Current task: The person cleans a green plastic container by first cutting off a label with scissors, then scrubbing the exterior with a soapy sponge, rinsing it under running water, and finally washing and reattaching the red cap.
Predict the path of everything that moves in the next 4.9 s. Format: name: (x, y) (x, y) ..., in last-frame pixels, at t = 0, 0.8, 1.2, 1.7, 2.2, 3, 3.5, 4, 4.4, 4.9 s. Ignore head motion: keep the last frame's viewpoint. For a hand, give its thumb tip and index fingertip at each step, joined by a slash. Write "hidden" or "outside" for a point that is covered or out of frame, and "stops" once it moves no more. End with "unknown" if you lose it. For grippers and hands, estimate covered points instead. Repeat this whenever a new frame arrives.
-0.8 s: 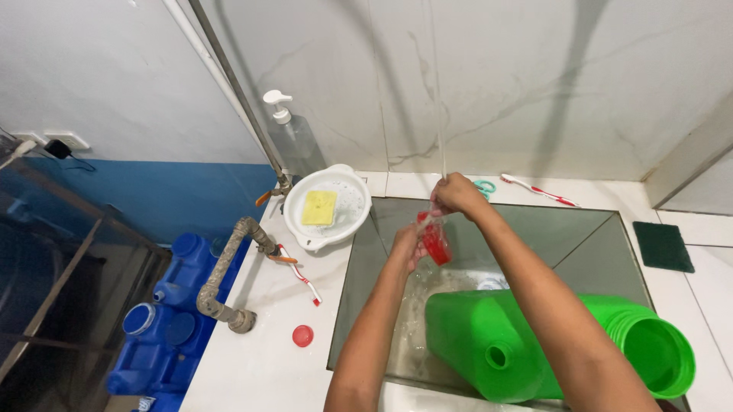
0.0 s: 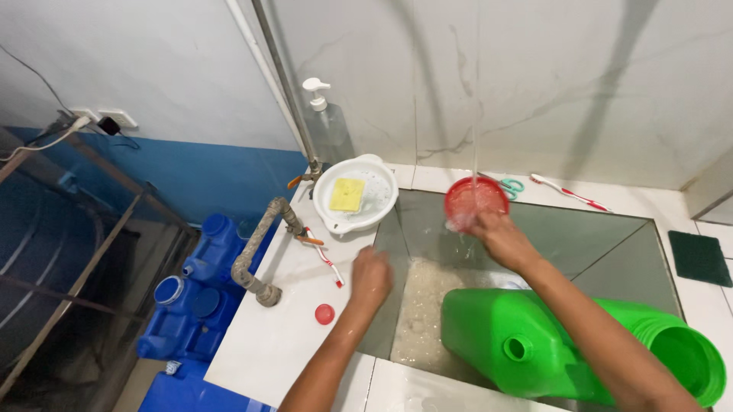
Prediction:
green plastic jerrycan: (561, 346) (561, 346) (561, 346) (561, 346) (561, 346) (566, 343) (570, 342) (570, 347) (532, 341) (522, 336)
large red lid: (475, 204) (480, 193) (546, 214) (562, 236) (608, 254) (676, 359) (676, 387) (669, 380) (620, 365) (611, 362)
small red cap: (325, 314) (427, 233) (481, 220) (471, 204) (490, 264) (525, 346) (525, 312) (525, 332) (465, 334) (449, 334)
left hand: (386, 265)/(384, 253) (420, 219)/(427, 219) (476, 207)/(478, 203) (473, 202)/(476, 197) (493, 262)/(493, 253) (528, 354)/(516, 342) (521, 354)/(513, 338) (526, 345)/(530, 305) (541, 364)/(545, 345) (528, 358)/(522, 339)
right hand: (483, 240)/(467, 231) (484, 236)/(460, 222) (570, 207)/(564, 197) (606, 237)/(592, 233) (653, 263)/(630, 253) (710, 356)/(708, 329) (665, 353)/(698, 336) (638, 372)/(670, 335) (597, 396)/(595, 335) (627, 350)/(650, 352)

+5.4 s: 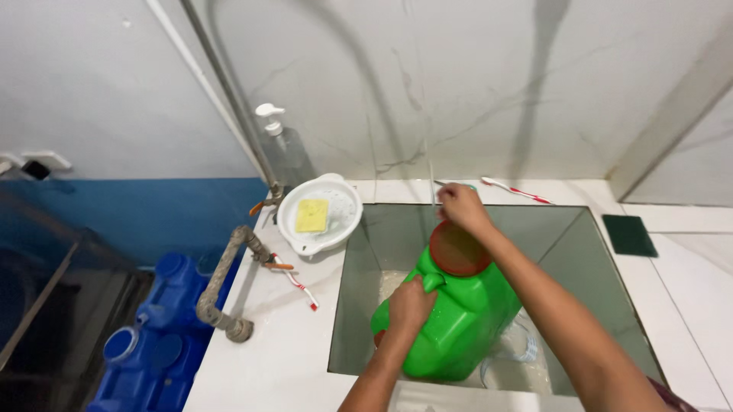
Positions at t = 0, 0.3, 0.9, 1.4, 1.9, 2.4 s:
green plastic jerrycan: (452, 311) (438, 296) (464, 282) (460, 287) (463, 292) (444, 309)
large red lid: (460, 247) (397, 227) (498, 233) (518, 243) (530, 266) (477, 268)
small red cap: (379, 339) (383, 337) (389, 225) (382, 287) (382, 287) (348, 326)
orange tap lever: (257, 208) (257, 208) (257, 208) (257, 208) (257, 206) (223, 249)
left hand: (432, 291)/(419, 285) (402, 265)/(386, 264) (450, 238)/(439, 220) (367, 229)/(362, 233) (321, 197)/(298, 195) (415, 298)/(409, 291)
right hand: (452, 197)/(448, 194) (427, 192)/(425, 199) (430, 189)/(428, 197) (467, 252)/(468, 232) (477, 271)/(482, 250) (508, 238)/(509, 218)

